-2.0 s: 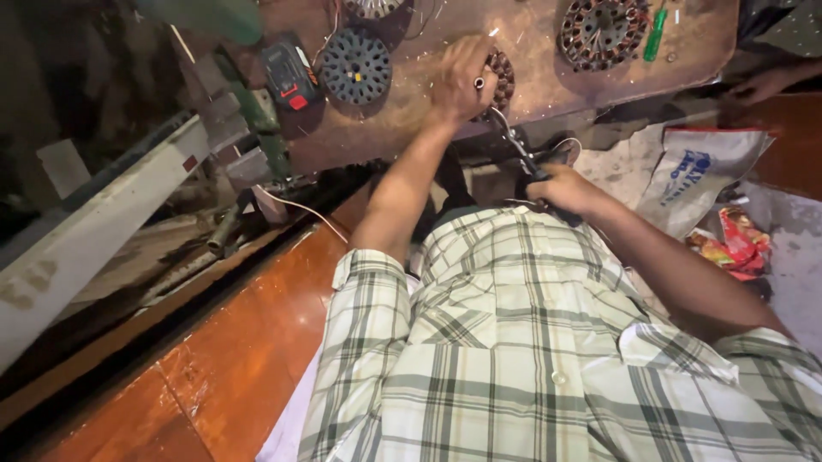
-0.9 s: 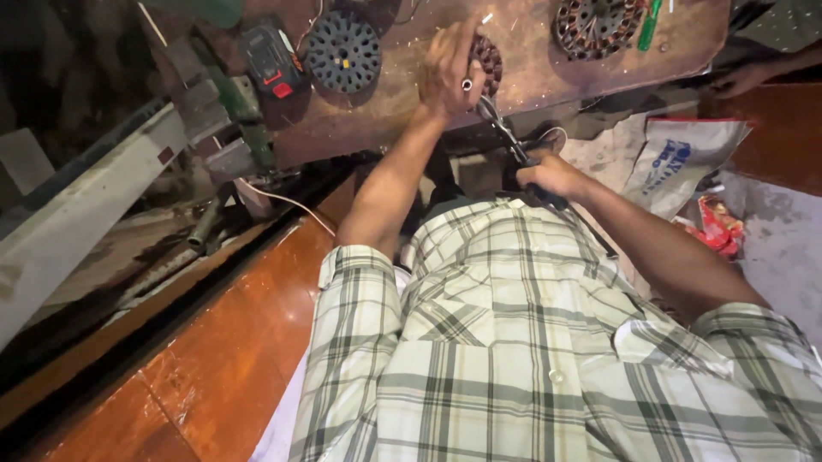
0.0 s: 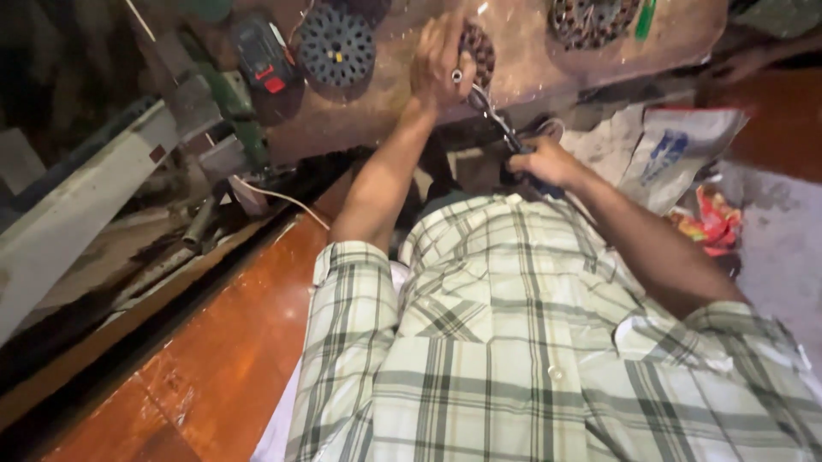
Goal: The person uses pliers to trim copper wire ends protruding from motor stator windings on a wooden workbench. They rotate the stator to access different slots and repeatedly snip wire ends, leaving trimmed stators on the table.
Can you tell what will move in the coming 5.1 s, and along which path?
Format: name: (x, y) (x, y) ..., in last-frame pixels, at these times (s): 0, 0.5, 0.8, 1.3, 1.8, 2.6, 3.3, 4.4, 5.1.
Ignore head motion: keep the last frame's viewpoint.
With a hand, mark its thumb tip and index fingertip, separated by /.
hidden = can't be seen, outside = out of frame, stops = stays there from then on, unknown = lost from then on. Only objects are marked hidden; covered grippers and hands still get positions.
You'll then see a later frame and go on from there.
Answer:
dark-handled cutting pliers: (510, 137) (501, 142) (495, 134) (546, 156) (520, 150) (523, 144) (520, 145) (511, 151) (514, 152)
small copper-wound stator with shaft: (467, 59) (463, 67) (464, 64) (467, 76) (472, 72) (468, 68) (472, 66) (468, 71) (467, 77)
left hand: (461, 63)/(454, 9) (458, 69)/(454, 12) (459, 67)/(451, 10) (469, 65)/(449, 11) (474, 70)/(463, 16) (469, 65)/(463, 23) stops
right hand: (509, 166)/(511, 169) (509, 173)/(509, 178) (500, 165)/(508, 155) (546, 207)/(545, 174) (538, 195)/(528, 179) (547, 188)/(535, 180) (536, 188)/(530, 186) (530, 197)/(525, 192) (531, 200)/(523, 176)

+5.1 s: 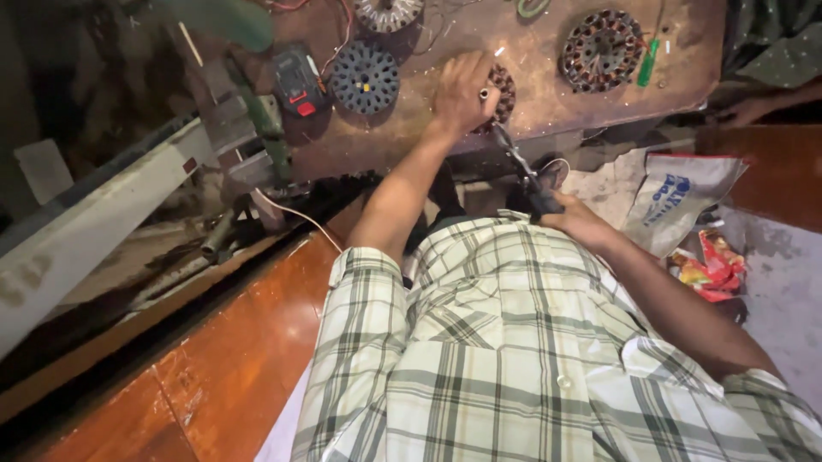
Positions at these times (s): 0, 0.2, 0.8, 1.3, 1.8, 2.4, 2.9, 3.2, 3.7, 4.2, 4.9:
dark-handled cutting pliers: (527, 172) (530, 169) (531, 168) (515, 164) (527, 165) (521, 161) (529, 161) (532, 165) (524, 166) (512, 168) (513, 160)
small copper-wound stator with shaft: (488, 98) (492, 94) (492, 89) (484, 92) (487, 90) (486, 84) (488, 84) (488, 83) (485, 87) (486, 83) (484, 79)
left hand: (492, 85)/(491, 52) (494, 87)/(494, 50) (489, 86)/(489, 51) (483, 89)/(487, 51) (482, 87)/(487, 52) (486, 84)/(487, 46) (486, 76)/(485, 46) (486, 75)/(488, 39) (485, 80)/(489, 42) (484, 81)/(489, 39) (479, 75)/(484, 37)
right hand: (541, 218)/(534, 196) (547, 215)/(539, 209) (543, 211)/(534, 207) (524, 205)/(530, 190) (533, 202)/(529, 199) (530, 210)/(528, 192) (541, 203)/(535, 204) (547, 206)/(538, 209) (536, 203)/(532, 201) (518, 208)/(521, 198) (520, 202)/(517, 191)

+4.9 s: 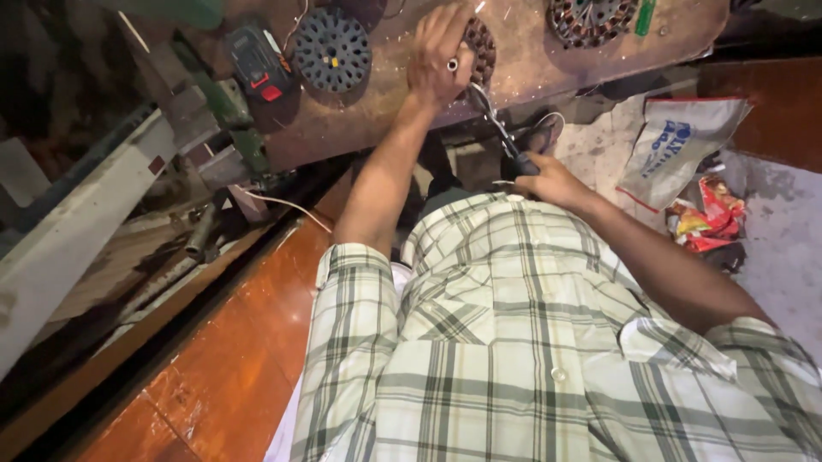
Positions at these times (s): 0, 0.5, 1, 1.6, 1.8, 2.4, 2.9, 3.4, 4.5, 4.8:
dark-handled cutting pliers: (506, 139) (503, 128) (525, 147) (529, 139) (525, 141) (518, 134) (531, 142) (526, 135) (518, 134) (511, 136)
left hand: (462, 50)/(465, 7) (463, 49)/(465, 7) (488, 52)/(480, 12) (482, 50)/(478, 12) (480, 49)/(475, 9) (479, 49)/(479, 3) (481, 54)/(482, 16) (481, 51)/(479, 13) (481, 52)/(479, 13) (475, 47)/(469, 10)
right hand: (516, 184)/(513, 171) (512, 171)/(512, 148) (546, 196)/(529, 172) (550, 179)/(532, 169) (538, 183)/(526, 170) (530, 176)/(533, 159) (548, 188)/(541, 184) (538, 177)/(536, 178) (531, 176)/(527, 168) (524, 186)/(522, 161)

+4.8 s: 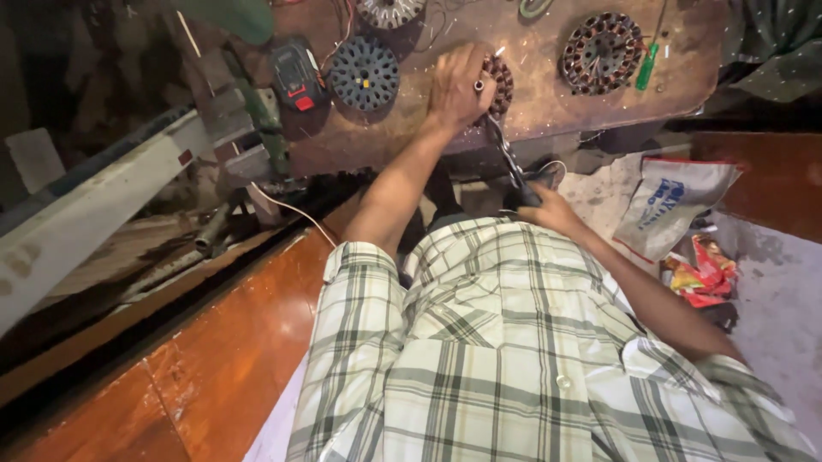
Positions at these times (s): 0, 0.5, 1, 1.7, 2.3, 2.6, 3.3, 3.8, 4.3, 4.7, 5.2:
right hand: (521, 211)/(521, 187) (537, 207)/(530, 208) (531, 207)/(528, 205) (518, 207)/(524, 195) (529, 204)/(524, 204) (517, 209)/(522, 185) (535, 205)/(516, 201) (525, 202)/(523, 206) (508, 205)/(516, 193) (520, 194)/(517, 191) (520, 212)/(515, 201)

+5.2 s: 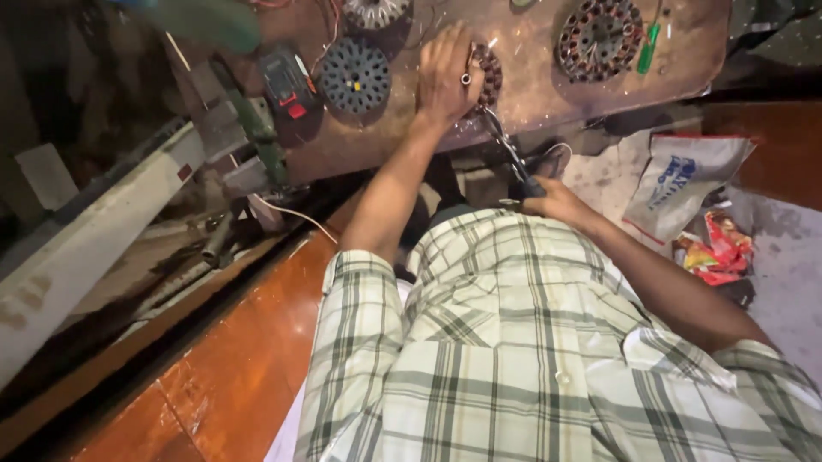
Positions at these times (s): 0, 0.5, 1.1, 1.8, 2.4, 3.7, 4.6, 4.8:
dark-handled cutting pliers: (514, 159) (514, 148) (503, 143) (513, 146) (519, 158) (513, 151) (516, 158) (522, 160)
right hand: (524, 204)/(518, 192) (532, 191)/(526, 180) (516, 187)/(520, 176) (521, 185)/(519, 180) (530, 202)/(525, 202) (520, 193)/(518, 198) (529, 199)/(518, 204) (530, 200)/(520, 207)

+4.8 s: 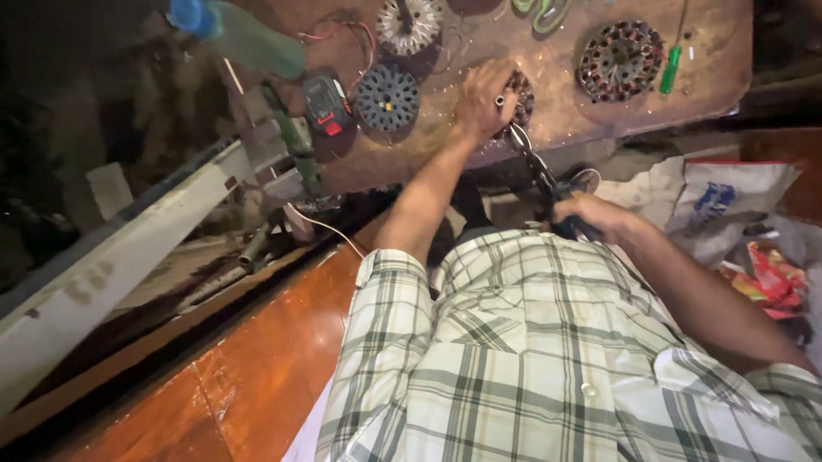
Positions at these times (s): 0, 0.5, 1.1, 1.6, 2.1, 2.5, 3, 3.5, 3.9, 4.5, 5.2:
dark-handled cutting pliers: (543, 178) (539, 176) (536, 166) (541, 173) (550, 175) (551, 178) (543, 172) (530, 178) (545, 180) (531, 165) (542, 175)
left hand: (505, 92)/(504, 60) (504, 92)/(507, 60) (505, 97)/(505, 62) (512, 103)/(512, 72) (515, 103)/(514, 66) (512, 95)/(509, 64) (507, 104)/(505, 68) (505, 101)/(505, 66) (502, 101)/(504, 69) (502, 104)/(502, 68) (517, 110)/(525, 76)
right hand: (552, 218)/(543, 224) (552, 217)/(551, 216) (543, 206)/(548, 193) (557, 215)/(564, 191) (563, 217)/(561, 218) (565, 218)/(564, 221) (557, 214)/(559, 212) (538, 210)/(546, 201) (560, 219)/(555, 222) (547, 206)/(550, 195) (558, 220)/(569, 196)

